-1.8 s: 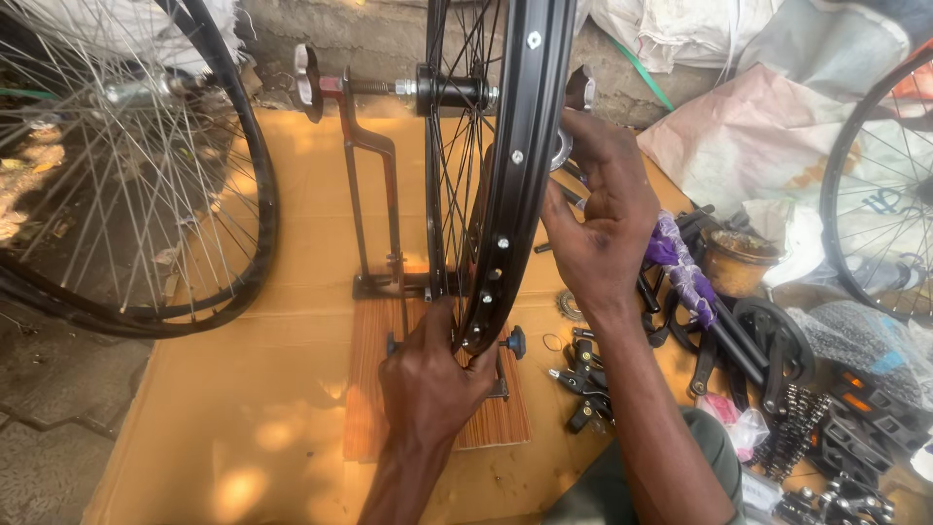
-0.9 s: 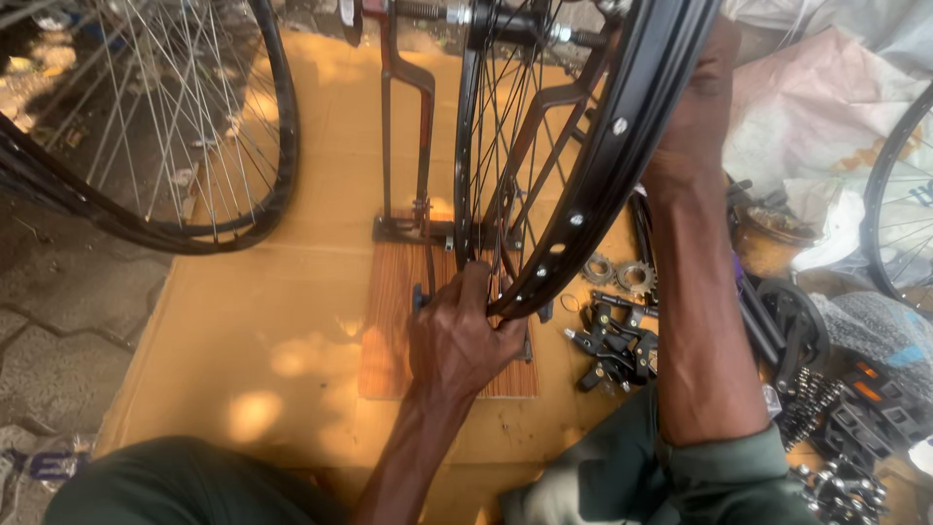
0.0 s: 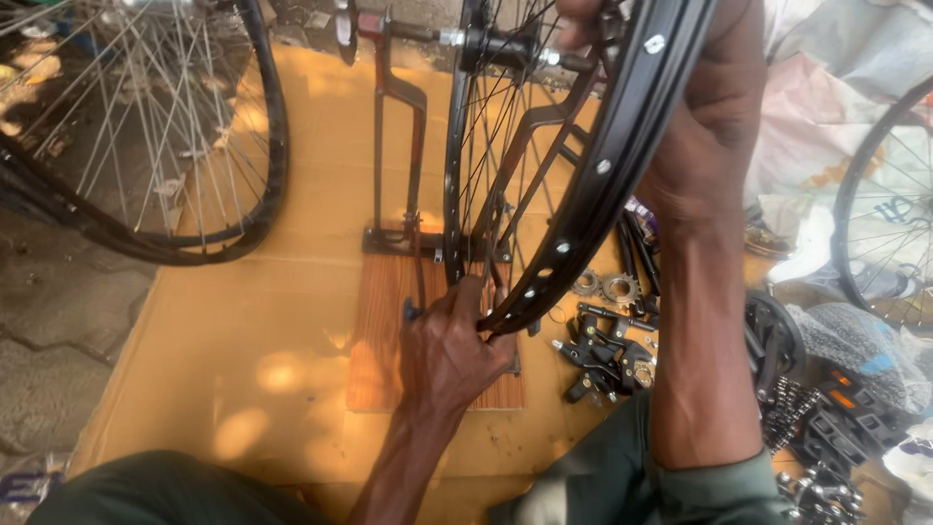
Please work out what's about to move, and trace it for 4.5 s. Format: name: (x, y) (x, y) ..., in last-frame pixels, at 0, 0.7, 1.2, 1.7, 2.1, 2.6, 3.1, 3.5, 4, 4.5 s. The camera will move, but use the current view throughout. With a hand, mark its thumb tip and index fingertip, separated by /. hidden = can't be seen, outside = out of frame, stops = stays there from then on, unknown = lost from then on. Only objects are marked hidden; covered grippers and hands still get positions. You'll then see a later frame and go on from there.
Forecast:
black spoked bicycle wheel with black hub: (554, 146) (544, 156) (542, 167) (548, 154) (543, 150) (546, 167) (531, 187) (532, 206) (521, 199) (528, 175)
round silver spoke wrench: (612, 26) (597, 43) (589, 62) (575, 99) (573, 120) (581, 125) (561, 150) (566, 146) (572, 99) (578, 48)
left hand: (509, 300)/(481, 295) (495, 305)/(474, 318) (494, 308)/(476, 315) (569, 313)/(508, 297) (545, 303)/(502, 323) (535, 318)/(496, 330) (527, 308)/(491, 337) (528, 316)/(491, 336) (584, 347)/(509, 310) (521, 336)/(475, 292)
right hand: (625, 67)/(652, 21) (588, 50)/(554, 34) (591, 52)/(614, 10) (617, 151)/(603, 129) (573, 131)/(616, 69) (557, 183)/(596, 105) (554, 202)/(521, 129) (515, 153)/(549, 136) (614, 95)/(614, 118) (599, 21)/(568, 44)

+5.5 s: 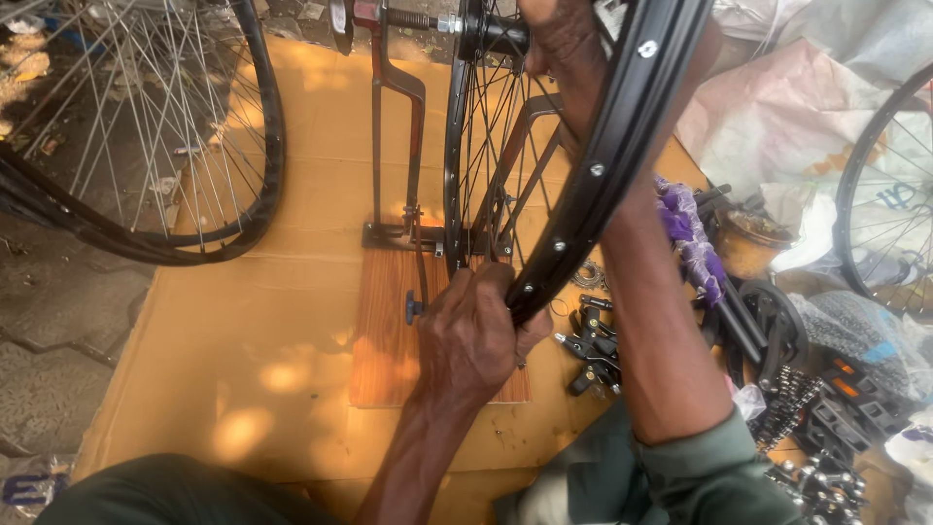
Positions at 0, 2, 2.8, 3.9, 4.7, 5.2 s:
black spoked bicycle wheel with black hub: (554, 139) (550, 159) (547, 147) (546, 147) (542, 173) (550, 149)
round silver spoke wrench: (611, 17) hidden (585, 89) (585, 99) (585, 84) (600, 51)
left hand: (545, 289)/(505, 270) (549, 297)/(512, 285) (549, 315)/(498, 273) (544, 324)/(497, 285) (547, 319)/(501, 277) (576, 318)/(503, 251)
right hand: outside outside/(667, 28) (602, 75)/(567, 73) (531, 115)/(533, 87) (622, 105)/(612, 72) (599, 78)/(625, 42)

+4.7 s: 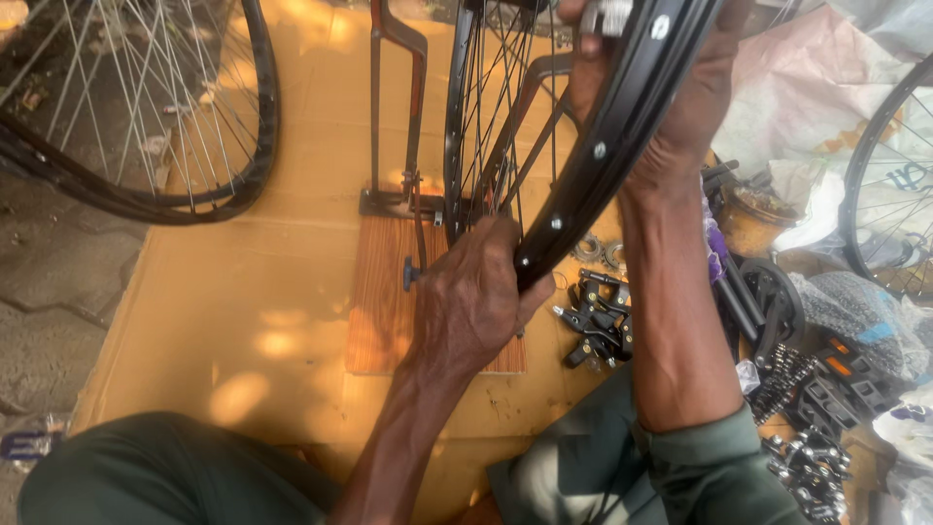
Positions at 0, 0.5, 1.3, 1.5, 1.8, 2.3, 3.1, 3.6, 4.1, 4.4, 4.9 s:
black spoked bicycle wheel with black hub: (557, 117) (568, 88) (543, 136) (539, 150) (536, 173) (547, 132) (574, 95) (577, 76) (575, 96) (575, 94) (572, 105)
round silver spoke wrench: (608, 16) outside hidden hidden hidden hidden outside outside outside (632, 7) (627, 27)
left hand: (554, 272)/(510, 226) (586, 266)/(516, 194) (545, 259)/(504, 208) (547, 261)/(507, 204) (545, 262)/(507, 210) (549, 274)/(505, 214) (579, 272)/(526, 206) (556, 266)/(516, 208) (557, 267)/(522, 211) (551, 270)/(515, 215) (558, 276)/(521, 219)
right hand: (644, 39)/(637, 3) (621, 12)/outside outside/(693, 13) unknown

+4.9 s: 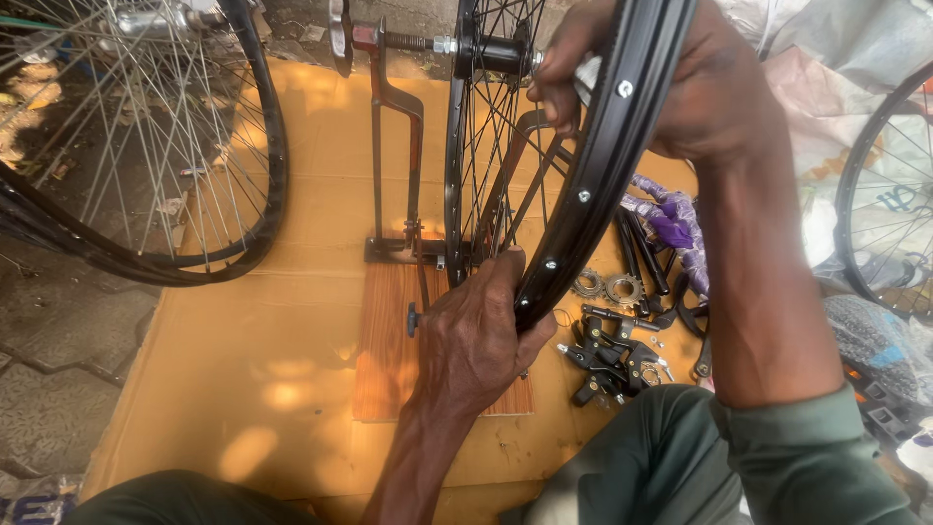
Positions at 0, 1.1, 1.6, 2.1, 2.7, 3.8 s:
black spoked bicycle wheel with black hub: (550, 146) (543, 152) (543, 154) (546, 159) (548, 168) (560, 168)
round silver spoke wrench: (588, 77) (580, 65) (591, 44) (583, 57) (581, 73) (583, 112)
left hand: (554, 304)/(513, 252) (552, 300)/(509, 257) (548, 303)/(509, 261) (550, 306)/(508, 269) (546, 306)/(510, 265) (617, 261)/(523, 169)
right hand: (597, 123)/(565, 73) (598, 39)/(586, 54) (586, 87)/(603, 57) (547, 88)/(546, 62) (557, 80)/(568, 57) (563, 115)/(580, 63)

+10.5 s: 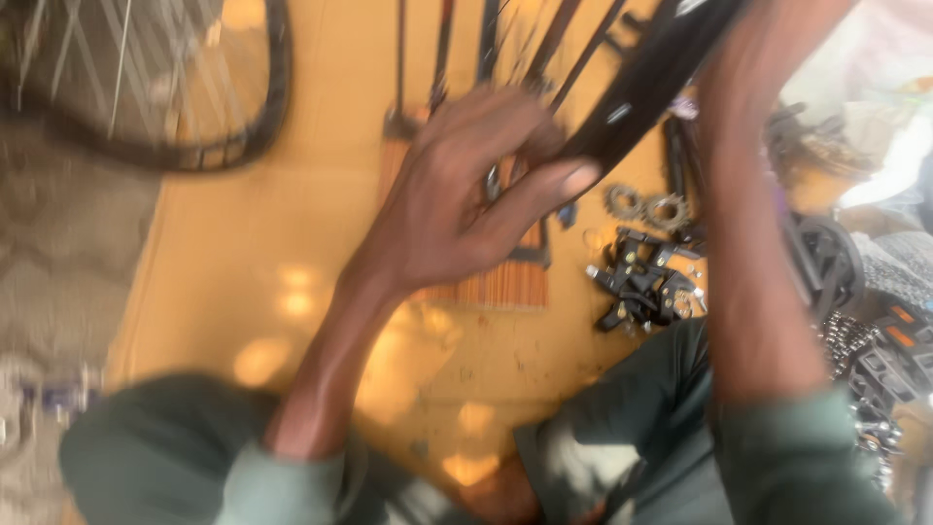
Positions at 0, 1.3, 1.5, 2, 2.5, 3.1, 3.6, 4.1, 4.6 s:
black spoked bicycle wheel with black hub: (598, 73) (649, 5) (629, 4) outside outside outside outside (613, 17) outside
left hand: (586, 172)/(545, 182) (524, 118)/(502, 113) (550, 122)/(532, 122) (549, 107)/(554, 106) (545, 110)/(514, 101) (537, 91)/(520, 78) (557, 101)/(505, 101) (544, 103)/(497, 100) (549, 98)/(506, 101)
right hand: outside (647, 73)/outside outside outside outside outside outside outside outside

